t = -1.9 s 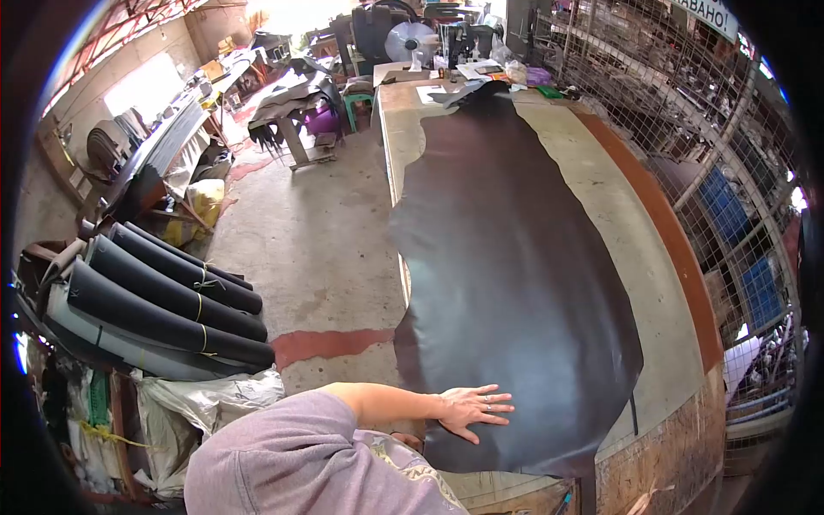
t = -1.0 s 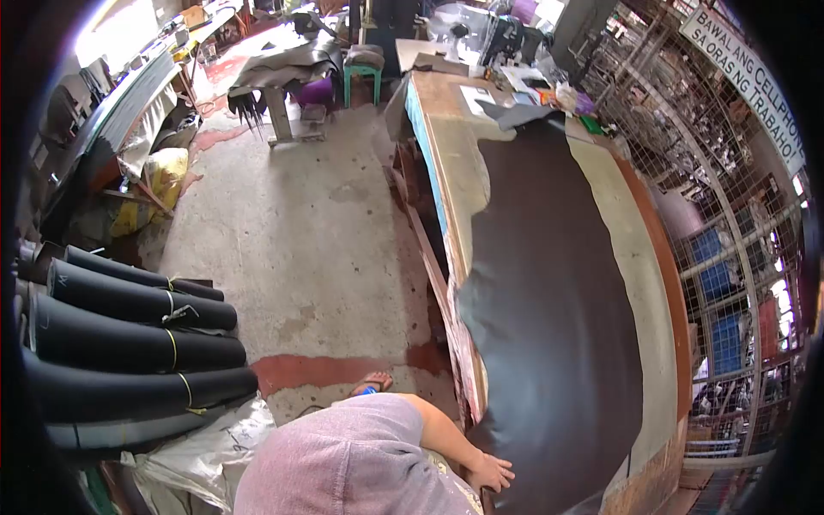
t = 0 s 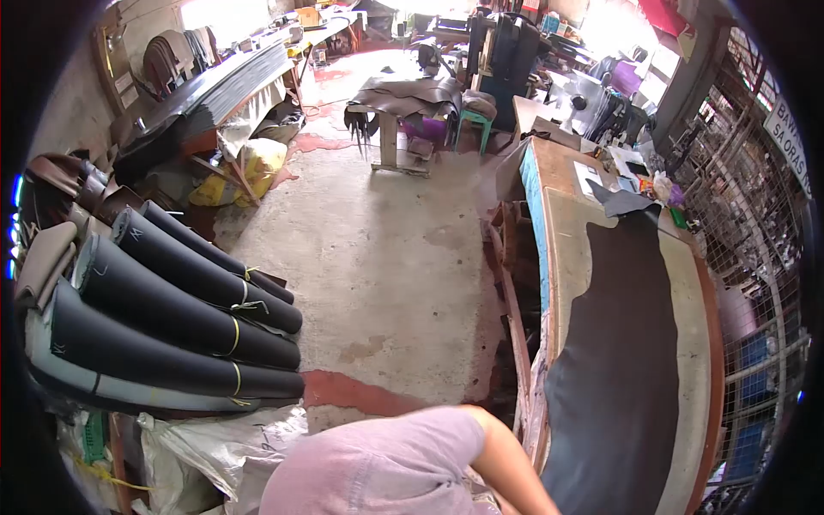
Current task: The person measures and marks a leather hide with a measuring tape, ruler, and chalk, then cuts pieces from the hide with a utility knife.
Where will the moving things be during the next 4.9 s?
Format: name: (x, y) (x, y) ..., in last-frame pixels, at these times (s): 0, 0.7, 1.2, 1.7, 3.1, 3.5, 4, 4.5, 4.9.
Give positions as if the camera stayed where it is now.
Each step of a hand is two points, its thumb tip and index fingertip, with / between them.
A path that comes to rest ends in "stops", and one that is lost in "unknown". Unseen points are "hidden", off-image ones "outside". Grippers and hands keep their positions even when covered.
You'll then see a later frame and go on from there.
tan measuring tape: hidden hidden (489, 450) (526, 443) (533, 462) (560, 477) outside outside outside
left hand: outside outside (514, 437)/(493, 435) (548, 420)/(548, 432) (519, 479)/(511, 475) (526, 475)/(510, 478) (551, 498)/(547, 493) outside outside
right hand: (469, 434)/(468, 439) (481, 433)/(478, 439) (502, 451)/(498, 458) (512, 458)/(508, 454) (540, 473)/(514, 477) (559, 484)/(556, 482) outside outside outside

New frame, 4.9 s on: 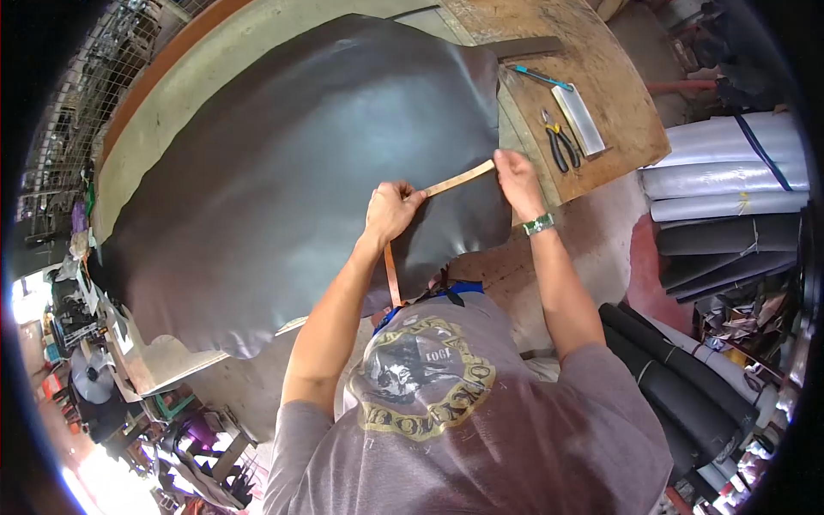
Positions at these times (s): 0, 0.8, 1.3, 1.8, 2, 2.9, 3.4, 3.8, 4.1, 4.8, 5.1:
tan measuring tape: (431, 191) (458, 175) (447, 189) (445, 200) (445, 196) (293, 170) (327, 184) (309, 171) (266, 134) (235, 128) (197, 160)
left hand: (423, 196)/(411, 202) (425, 182)/(417, 184) (432, 184)/(419, 191) (431, 193)/(419, 204) (432, 192)/(419, 202) (214, 219)/(211, 229) (242, 216)/(236, 226) (227, 203)/(223, 215) (200, 176)/(196, 188) (168, 164)/(167, 168) (139, 202)/(138, 204)
right hand: (498, 155)/(492, 158) (485, 170)/(487, 147) (494, 185)/(490, 159) (497, 202)/(489, 167) (497, 200)/(490, 164) (440, 107)/(433, 78) (474, 132)/(474, 98) (452, 104)/(445, 74) (383, 44)/(377, 30) (357, 37)/(361, 32) (392, 38)/(378, 17)

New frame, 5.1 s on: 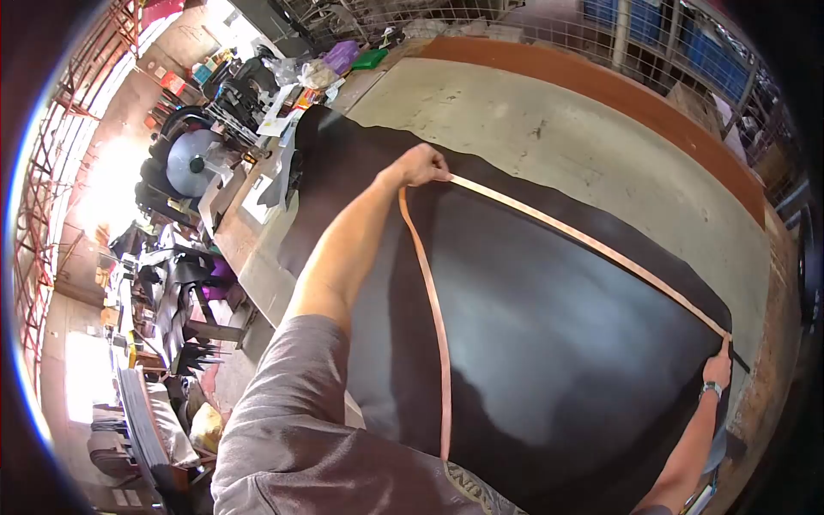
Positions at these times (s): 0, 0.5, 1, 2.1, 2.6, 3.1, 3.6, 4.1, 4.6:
large dark brown leather hide: (509, 309) (509, 309) (509, 309) (509, 309) (509, 309) (509, 309) (509, 309) (391, 238) (343, 203)
tan measuring tape: (515, 205) (484, 196) (479, 200) (527, 179) stops
left hand: (449, 179)/(442, 175) (349, 137)/(345, 135) (331, 127)/(324, 125) (317, 228)/(310, 211) (283, 245)/(279, 231) (292, 244)/(284, 229) (287, 250)/(281, 231) (287, 160)/(275, 134) (260, 120)/(271, 111)
right hand: (717, 361)/(730, 332) (726, 368)/(737, 340) (726, 371)/(739, 341) (685, 359)/(695, 351) (391, 448)/(399, 438) (369, 483)/(366, 483) (353, 473)/(348, 470) (319, 396)/(320, 393) (308, 412)/(315, 412)

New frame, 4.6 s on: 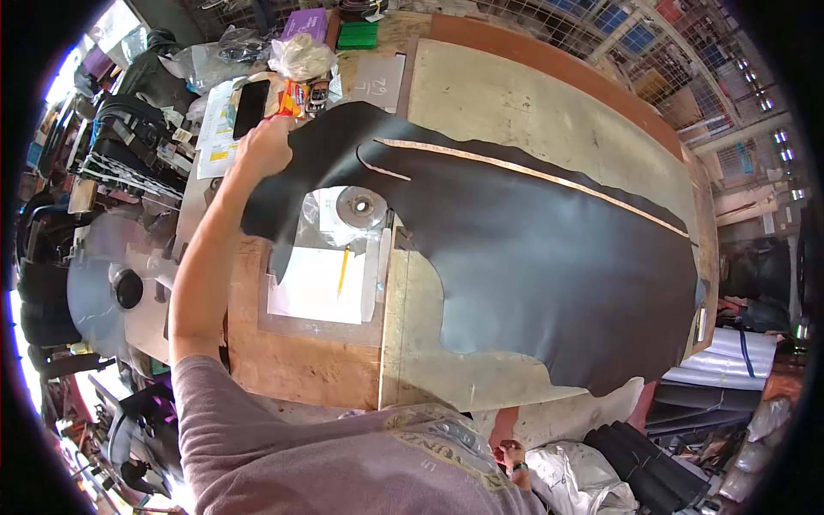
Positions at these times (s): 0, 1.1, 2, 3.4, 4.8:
large dark brown leather hide: (534, 251) (607, 270) stops
tan measuring tape: (541, 175) (488, 150) (470, 144) (531, 162) (620, 472)
small white chalk: hidden (450, 224) hidden (424, 220) (643, 461)
left hand: (279, 146)/(291, 126) (355, 143)/(345, 137) (361, 147)/(355, 144) (393, 132)/(383, 132) (607, 480)/(606, 474)
right hand: (502, 443)/(499, 439) (453, 227)/(454, 223) (402, 130)/(405, 129) (425, 225)/(429, 221) (643, 463)/(640, 460)

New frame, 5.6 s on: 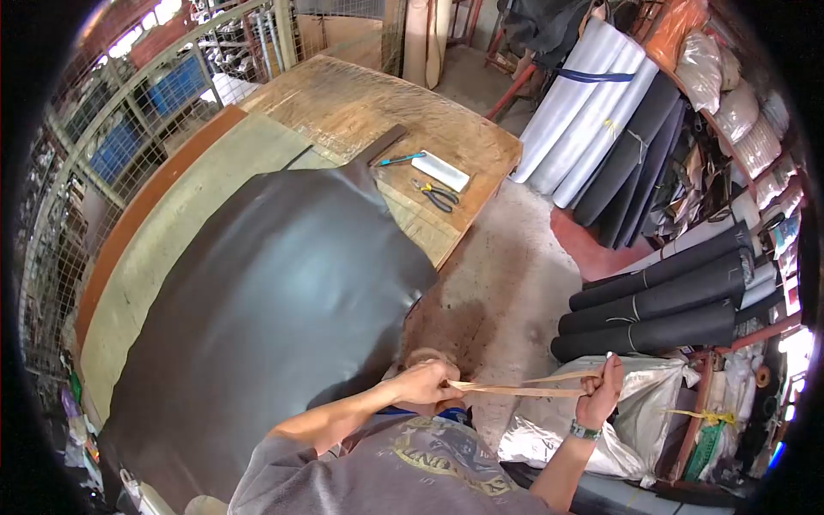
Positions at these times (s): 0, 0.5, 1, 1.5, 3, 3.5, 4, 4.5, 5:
large dark brown leather hide: (264, 322) (264, 322) (264, 322) (264, 322) (264, 322) (264, 322) (264, 322) (264, 322) (259, 338)
tan measuring tape: (521, 389) (573, 178) (502, 71) (462, 131) (495, 272) (558, 392) (457, 196) hidden hidden
left hand: (464, 395)/(457, 388) (575, 160)/(568, 163) (509, 52)/(503, 59) (449, 120)/(441, 121) (520, 278)/(513, 281) outside/(581, 514) unknown
right hand: (611, 358)/(605, 360) (552, 280)/(551, 282) (586, 322)/(582, 323) (561, 217)/(562, 220) (432, 186)/(425, 181) (532, 254)/(521, 255) (528, 61)/(450, 92) (305, 170)/(308, 160) (357, 198)/(381, 185)

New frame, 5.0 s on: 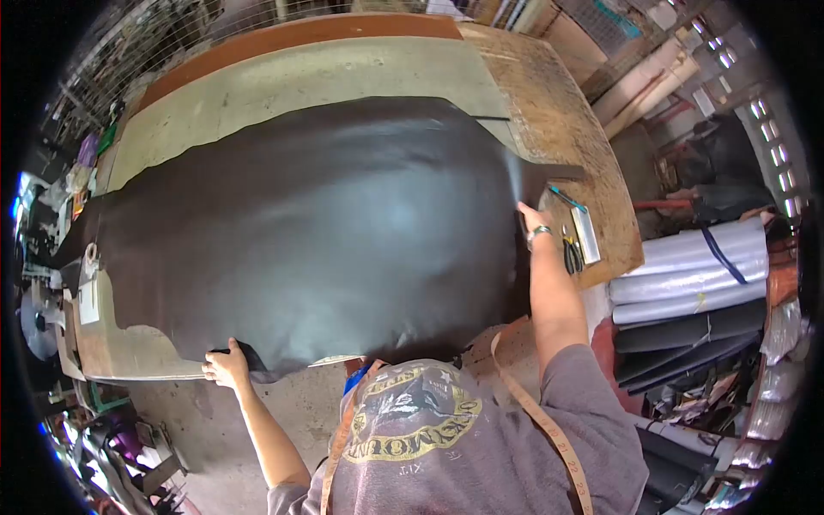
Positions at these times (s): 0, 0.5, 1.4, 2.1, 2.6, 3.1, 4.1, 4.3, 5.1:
large dark brown leather hide: (328, 232) (295, 239) (366, 223) (331, 237) (340, 225) (340, 225) (271, 227) (252, 235) (121, 257)
teal utility knife: (566, 197) (566, 197) (566, 197) (566, 197) (567, 199) (557, 194) (538, 337) (466, 333) (174, 328)
left hand: (230, 342)/(208, 354) (215, 346)/(197, 362) (318, 308)/(285, 298) (316, 312)/(286, 295) (313, 312)/(290, 294) (313, 311)/(289, 295) (192, 291)/(180, 291) (192, 290)/(175, 292) (137, 259)/(133, 255)
right hand: (519, 201)/(541, 207) (553, 151)/(559, 153) (587, 39)/(582, 41) (408, 303)/(394, 292) (587, 216)/(589, 208) (574, 197)/(577, 194) (527, 364)/(520, 365) (456, 377)/(466, 360) (141, 343)/(146, 347)

